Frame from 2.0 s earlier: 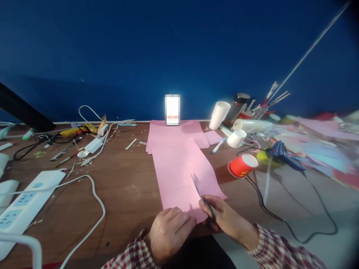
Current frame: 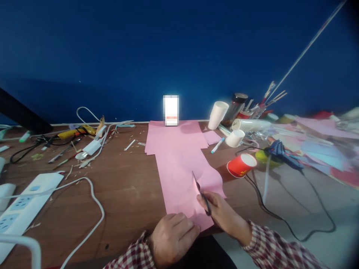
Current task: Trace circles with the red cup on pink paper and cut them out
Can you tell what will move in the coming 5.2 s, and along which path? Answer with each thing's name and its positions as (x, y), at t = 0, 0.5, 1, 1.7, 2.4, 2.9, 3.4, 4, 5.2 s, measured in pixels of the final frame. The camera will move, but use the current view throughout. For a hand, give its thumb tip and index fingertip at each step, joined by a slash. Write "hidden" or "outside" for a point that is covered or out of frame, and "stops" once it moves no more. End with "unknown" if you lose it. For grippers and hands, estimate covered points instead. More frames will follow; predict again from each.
black-handled scissors: (203, 196) (203, 196) (217, 207) (211, 194) (205, 186) (205, 185) (204, 183) (202, 180) (201, 174)
left hand: (195, 228)/(198, 229) (195, 231)/(199, 228) (194, 223)/(194, 225) (184, 219)/(190, 216) (188, 228)/(194, 223) (190, 228)/(196, 224) (190, 229)/(196, 224) (193, 231)/(198, 227) (194, 234)/(199, 230)
right hand: (196, 196)/(203, 205) (197, 198)/(202, 205) (215, 201)/(217, 222) (210, 185)/(206, 201) (203, 180)/(208, 199) (200, 183)/(206, 195) (201, 184)/(202, 190) (197, 175)/(202, 187) (195, 168)/(201, 178)

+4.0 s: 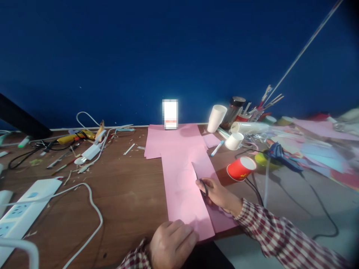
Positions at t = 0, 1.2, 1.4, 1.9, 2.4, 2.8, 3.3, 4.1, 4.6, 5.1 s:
black-handled scissors: (202, 185) (201, 178) (201, 176) (200, 171) (202, 165) (209, 161) (206, 174) (213, 194) (209, 186) (206, 179)
pink paper sheet with traced circles: (187, 194) (187, 195) (188, 196) (189, 196) (190, 196) (171, 184) (161, 182) (170, 157) (175, 156) (177, 159)
left hand: (193, 238)/(198, 234) (194, 242)/(199, 237) (194, 242)/(199, 238) (196, 252)/(199, 242) (197, 248)/(199, 243) (171, 224)/(177, 223) (135, 204)/(122, 188) (133, 162)/(131, 159) (139, 161)/(136, 160) (141, 163)/(139, 161)
right hand: (196, 179)/(201, 191) (194, 172)/(201, 182) (194, 172)/(201, 181) (195, 166)/(201, 174) (196, 161)/(202, 170) (204, 156)/(203, 161) (202, 174)/(200, 177) (210, 202)/(206, 198) (206, 192)/(202, 189) (204, 187)/(200, 184)

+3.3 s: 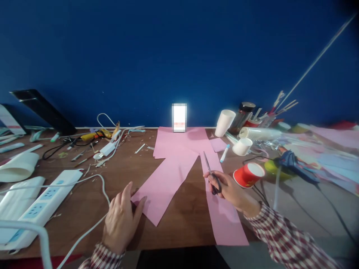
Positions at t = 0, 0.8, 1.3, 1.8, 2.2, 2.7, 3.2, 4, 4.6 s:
black-handled scissors: (211, 176) (218, 196) (214, 188) (211, 181) (211, 182) (211, 182) (210, 181) (212, 179) (213, 180)
pink paper sheet with traced circles: (167, 181) (177, 158) (182, 157) (184, 160) (184, 160) (183, 161) (185, 162) (188, 165) (180, 169)
left hand: (143, 199)/(133, 183) (144, 160)/(142, 157) (148, 160)/(146, 158) (150, 161)/(148, 159) (152, 160)/(150, 159) (152, 161)/(149, 160) (153, 162)/(151, 160) (158, 164)/(156, 162) (157, 164)/(156, 162)
right hand: (208, 176)/(205, 179) (215, 203)/(211, 200) (210, 193)/(207, 191) (209, 188)/(206, 185) (210, 190)/(207, 186) (210, 188)/(207, 186) (209, 188)/(206, 184) (208, 185)/(210, 189) (211, 180)/(211, 191)

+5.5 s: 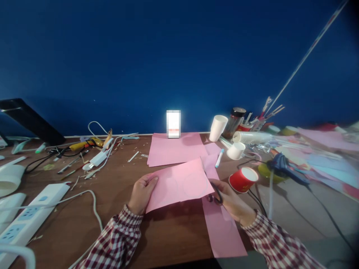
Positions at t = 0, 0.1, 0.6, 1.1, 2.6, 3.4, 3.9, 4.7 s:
black-handled scissors: (215, 193) (215, 193) (211, 183) (199, 211) (187, 196) (188, 195) (188, 189) (236, 193)
pink paper sheet with traced circles: (178, 185) (178, 185) (175, 179) (164, 172) (167, 176) (163, 185) (166, 189) (169, 197)
left hand: (160, 177)/(159, 175) (160, 177)/(159, 175) (154, 173)/(153, 171) (142, 171)/(141, 168) (147, 173)/(146, 169) (154, 175)/(153, 172) (160, 178)/(161, 176) outside/(218, 254)
right hand: (210, 191)/(201, 187) (210, 191)/(201, 187) (207, 184)/(206, 189) (196, 221)/(191, 215) (182, 204)/(181, 199) (181, 196)/(183, 199) (183, 192)/(185, 197) (230, 197)/(225, 189)

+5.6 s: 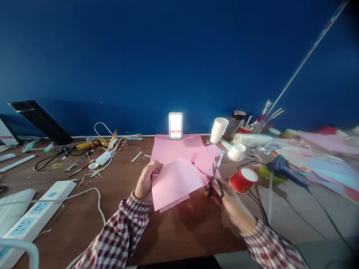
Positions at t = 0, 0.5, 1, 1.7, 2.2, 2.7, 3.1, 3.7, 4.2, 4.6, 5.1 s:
black-handled scissors: (215, 179) (209, 166) (208, 161) (209, 159) (204, 163) (203, 163) (204, 163) (203, 163) (200, 166) (193, 183) (191, 177)
long pink paper strip: (181, 178) (171, 171) (170, 167) (179, 157) (179, 154) (175, 154) (172, 158) (171, 161) (161, 153) (156, 154) (162, 157)
left hand: (158, 162)/(155, 174) (144, 162)/(144, 173) (138, 159)/(142, 175) (162, 170)/(169, 165) (167, 167)/(171, 168) (162, 167)/(160, 167) (169, 171)/(171, 172) (174, 173)/(175, 177) (161, 165)/(162, 166) (161, 165)/(162, 166) (167, 168)/(167, 170)
right hand: (213, 181)/(208, 178) (209, 166)/(204, 162) (205, 160)/(207, 156) (206, 153)/(207, 157) (198, 158)/(199, 161) (196, 161)/(198, 163) (196, 161)/(200, 163) (196, 161)/(199, 162) (195, 167)/(194, 164) (189, 191)/(186, 184) (188, 181)/(185, 177)

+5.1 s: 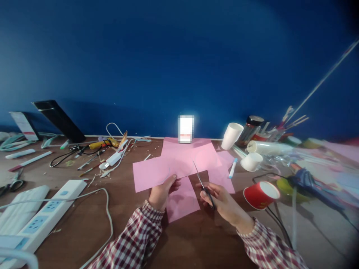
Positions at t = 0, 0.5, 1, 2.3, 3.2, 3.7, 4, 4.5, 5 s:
long pink paper strip: (176, 165) (177, 166) (177, 166) (178, 167) (181, 171) (181, 172) (182, 172) (182, 172) hidden
left hand: (177, 175)/(177, 177) (179, 175)/(179, 178) (180, 176)/(180, 178) (180, 176)/(179, 178) (184, 180)/(183, 182) stops
right hand: (201, 193)/(197, 187) (201, 189)/(198, 184) (201, 188)/(197, 185) (202, 189)/(198, 185) (205, 185)/(207, 195) (204, 186)/(206, 196) (204, 186)/(207, 195) (206, 185)/(206, 195) (207, 183)/(207, 192)

